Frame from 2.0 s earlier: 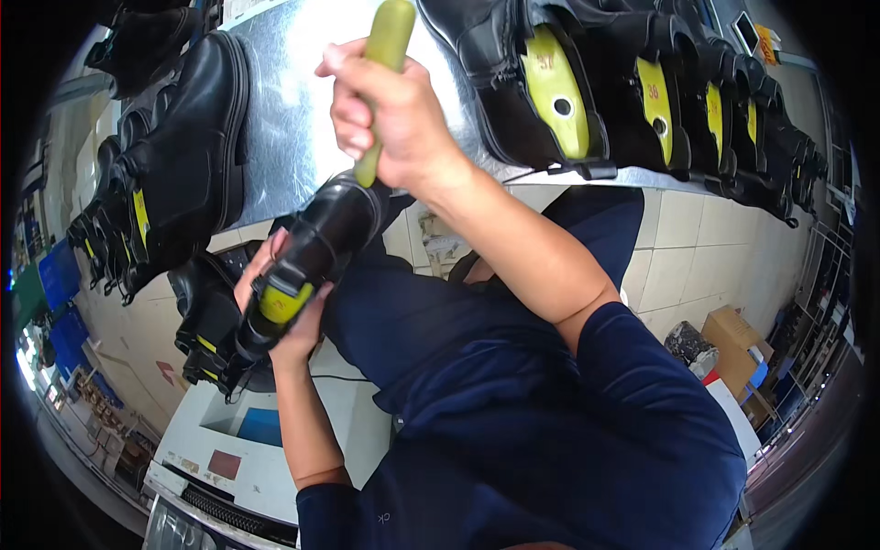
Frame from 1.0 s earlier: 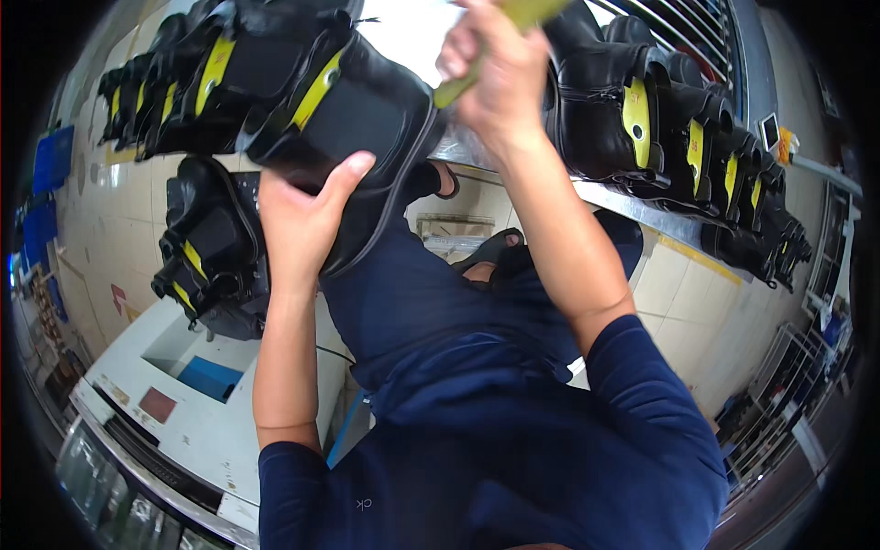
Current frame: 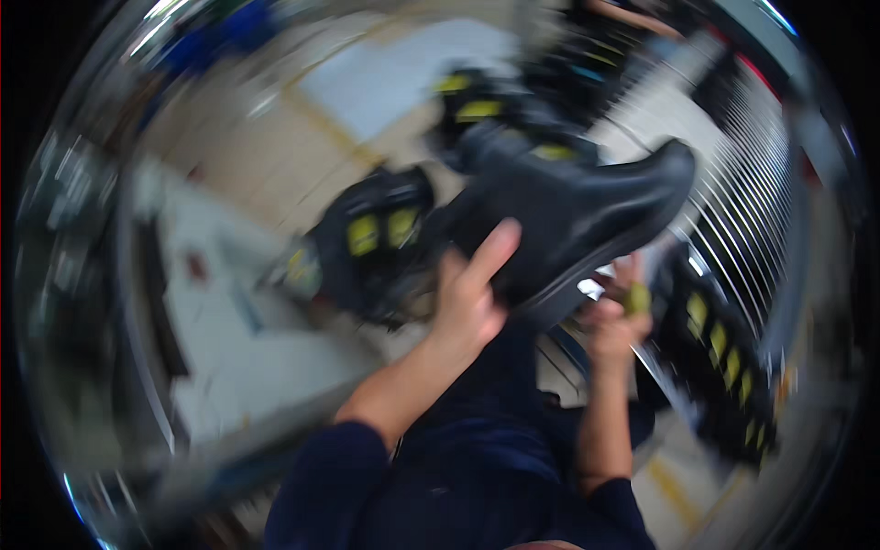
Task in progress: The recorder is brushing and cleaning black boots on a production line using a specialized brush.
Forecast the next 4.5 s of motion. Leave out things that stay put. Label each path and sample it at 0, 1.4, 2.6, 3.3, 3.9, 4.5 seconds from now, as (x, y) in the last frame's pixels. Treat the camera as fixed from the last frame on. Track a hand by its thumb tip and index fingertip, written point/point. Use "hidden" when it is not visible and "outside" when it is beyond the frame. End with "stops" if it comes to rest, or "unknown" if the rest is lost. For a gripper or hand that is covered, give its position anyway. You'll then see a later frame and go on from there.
yellow-green stick tool: (634, 300) (524, 345) (603, 313) (628, 328) (629, 320) (621, 323)
black boot with yellow last: (557, 142) (557, 142) (553, 299) (577, 295) (583, 297) (553, 289)
left hand: (499, 248)/(491, 210) (441, 190)/(436, 173) (435, 324)/(435, 284) (459, 306)/(438, 260) (461, 317)/(445, 274) (464, 301)/(449, 269)
right hand: (581, 294)/(600, 255) (506, 341)/(504, 331) (574, 317)/(577, 280) (595, 324)/(607, 286) (600, 311)/(612, 280) (620, 297)/(607, 289)

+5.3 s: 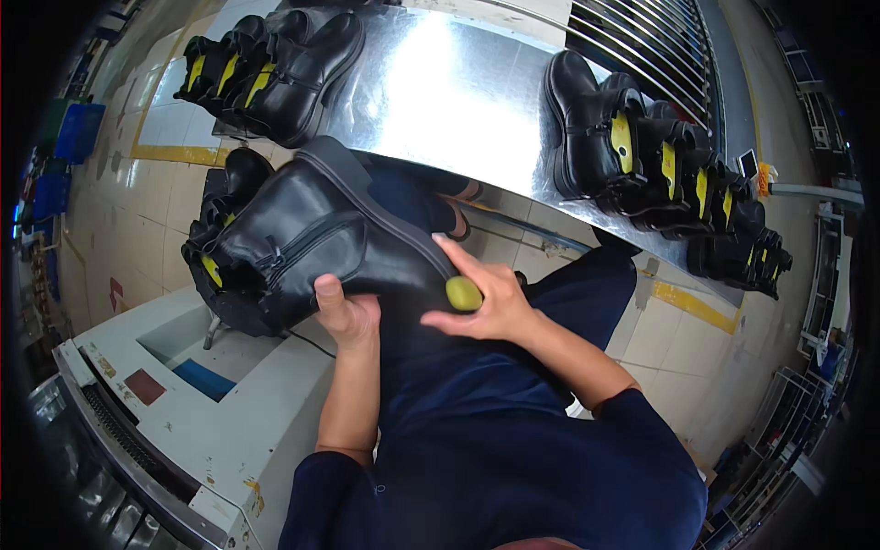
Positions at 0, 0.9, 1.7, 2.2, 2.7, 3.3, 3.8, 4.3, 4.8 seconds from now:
yellow-green stick tool: (463, 294) (487, 209) (505, 210) (525, 217) (526, 219) (443, 282) (420, 252) (390, 275) (449, 255)
black boot with yellow last: (323, 241) (362, 239) (405, 249) (434, 257) (434, 277) (258, 131) hidden hidden hidden
left hand: (322, 299)/(305, 231) (364, 303)/(311, 237) (420, 306)/(381, 241) (428, 312)/(425, 274) (440, 337)/(509, 310) (181, 289)/(189, 238) unknown
right hand: (430, 327)/(440, 242) (458, 210)/(437, 175) (483, 218)/(457, 176) (502, 228)/(468, 180) (558, 226)/(476, 219) (408, 327)/(394, 180) (386, 273)/(369, 239) (368, 292)/(355, 271) (422, 263)/(413, 246)

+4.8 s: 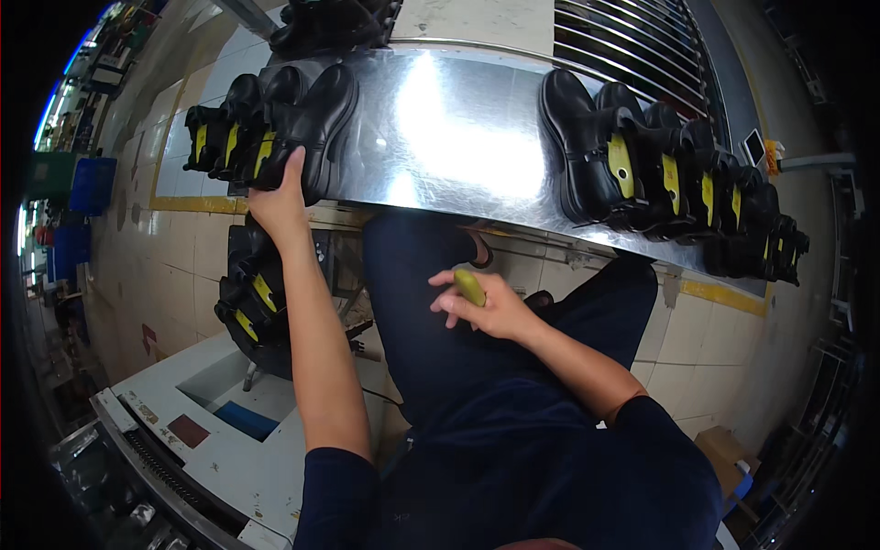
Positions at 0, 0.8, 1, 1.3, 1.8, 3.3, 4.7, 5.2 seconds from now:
yellow-green stick tool: (469, 289) (533, 211) (534, 211) (538, 209) (542, 209) (511, 302) (434, 150) (487, 148)
black boot with yellow last: (305, 137) (428, 245) (424, 243) (428, 247) (435, 255) (376, 201) (376, 185) (394, 184)
left hand: (298, 152)/(278, 154) (386, 312)/(365, 286) (385, 311)/(365, 289) (389, 311)/(370, 283) (401, 307)/(385, 284) (336, 188)/(343, 169) (367, 172)/(368, 163) (391, 177)/(383, 167)
right hand: (444, 300)/(433, 283) (501, 221)/(492, 177) (498, 225)/(491, 179) (503, 218)/(496, 175) (519, 210)/(509, 177) (479, 300)/(481, 260) (404, 136)/(409, 120) (465, 117)/(460, 114)

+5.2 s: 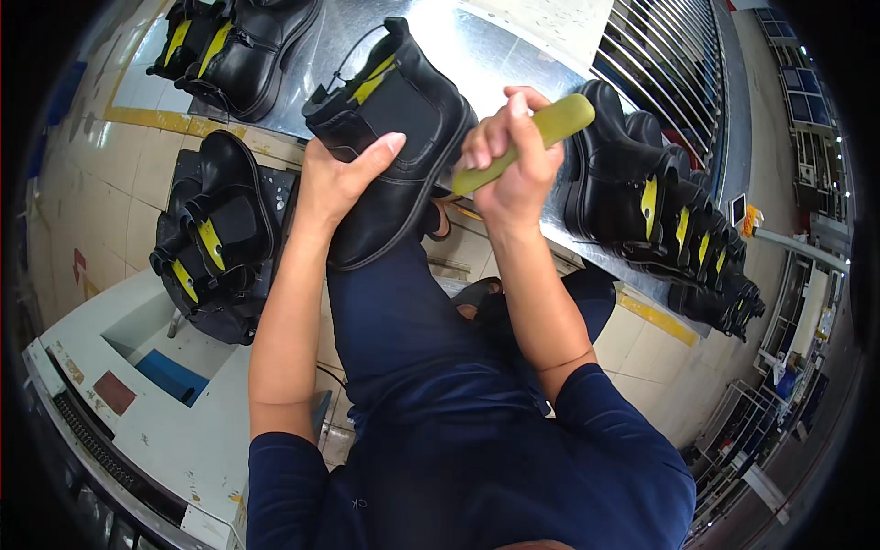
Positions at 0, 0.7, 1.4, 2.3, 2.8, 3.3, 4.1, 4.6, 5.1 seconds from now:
yellow-green stick tool: (525, 142) (533, 196) (558, 240) (527, 301) (493, 287) (478, 261) (479, 236) (542, 185) (540, 176)
black boot with yellow last: (392, 144) (379, 203) (445, 306) (467, 290) (287, 241) hidden hidden hidden hidden
black boot with teal last: outside outside outside outside outside outside outside outside (409, 54)
left hand: (397, 139)/(385, 122) (370, 250)/(339, 187) (411, 316)/(415, 284) (444, 333)/(430, 274) (235, 313)/(232, 234) unknown
right hand: (516, 101)/(505, 93) (503, 188)/(491, 151) (531, 232)/(521, 190) (552, 268)/(500, 247) (453, 346)/(480, 196) (450, 274)/(448, 248) (452, 240)/(449, 221) (526, 169)/(517, 152) (519, 165)/(512, 148)

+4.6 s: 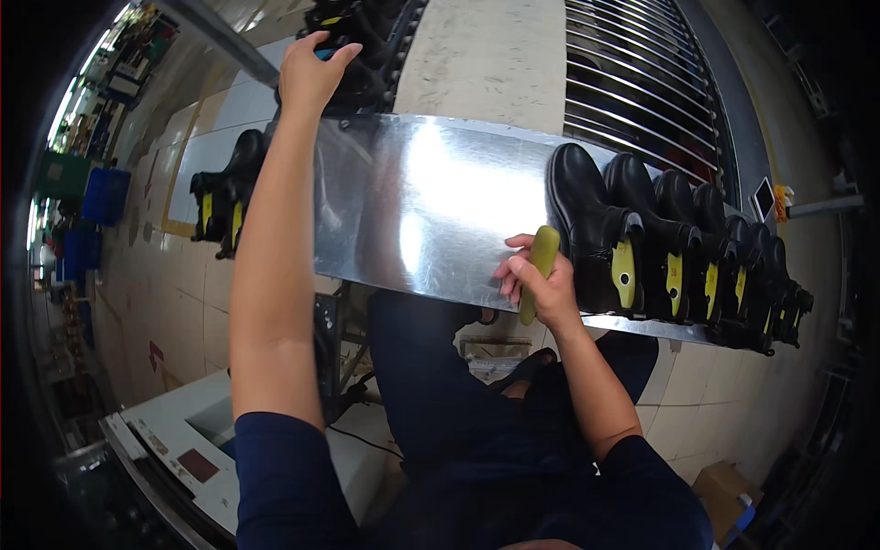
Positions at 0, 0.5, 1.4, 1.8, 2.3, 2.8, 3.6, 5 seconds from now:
yellow-green stick tool: (538, 271) (534, 263) (533, 268) (534, 268) (538, 268) (501, 255) (513, 276) (559, 279)
black boot with teal last: (337, 76) (393, 185) (392, 263) (407, 283) (403, 291) (405, 286) (410, 294) (443, 311)
left hand: (360, 50)/(334, 33) (353, 228)/(350, 215) (364, 344)/(331, 302) (383, 371)/(353, 339) (384, 349)/(365, 331) (389, 348)/(369, 328) (381, 380)/(352, 357) (398, 390)/(407, 360)
right hand: (517, 261)/(510, 246) (508, 261)/(503, 245) (511, 259)/(505, 241) (512, 258)/(505, 239) (515, 257)/(509, 238) (471, 250)/(467, 226) (477, 285)/(474, 254) (518, 290)/(526, 248)

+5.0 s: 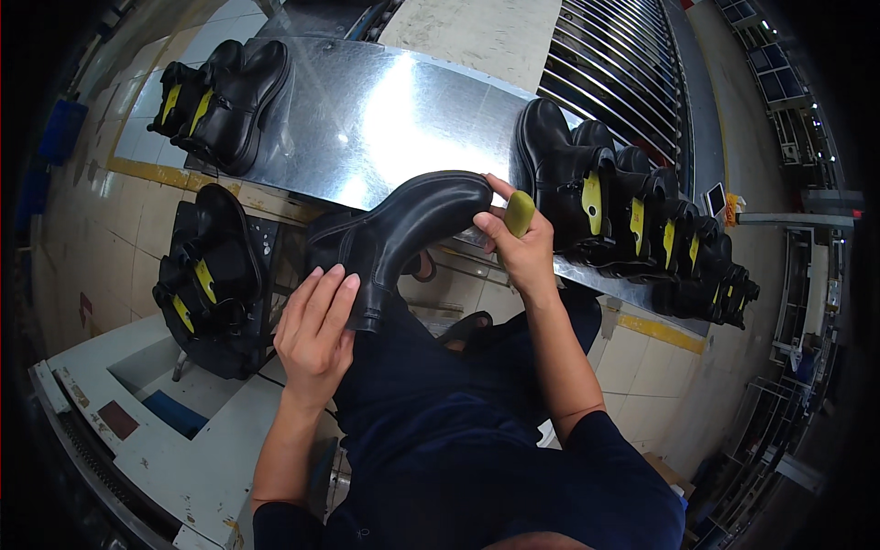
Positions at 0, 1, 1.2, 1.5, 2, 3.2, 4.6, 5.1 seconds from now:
yellow-green stick tool: (518, 216) (523, 245) (528, 252) (526, 258) (527, 258) hidden (463, 286) (460, 214)
black boot with teal last: (392, 241) (391, 278) (393, 280) (387, 275) (377, 240) (396, 176) hidden hidden
left hand: (338, 321)/(355, 278) (346, 311)/(311, 275) (342, 304)/(310, 269) (339, 297)/(307, 260) (328, 254)/(305, 204) (428, 283)/(423, 282) (461, 295)/(459, 291) (470, 231)/(478, 177)
right hand: (476, 221)/(487, 183) (483, 252)/(502, 204) (488, 260)/(510, 215) (488, 268)/(514, 226) (485, 264)/(514, 227) (386, 206)/(428, 158) outside (442, 235)/(464, 192)

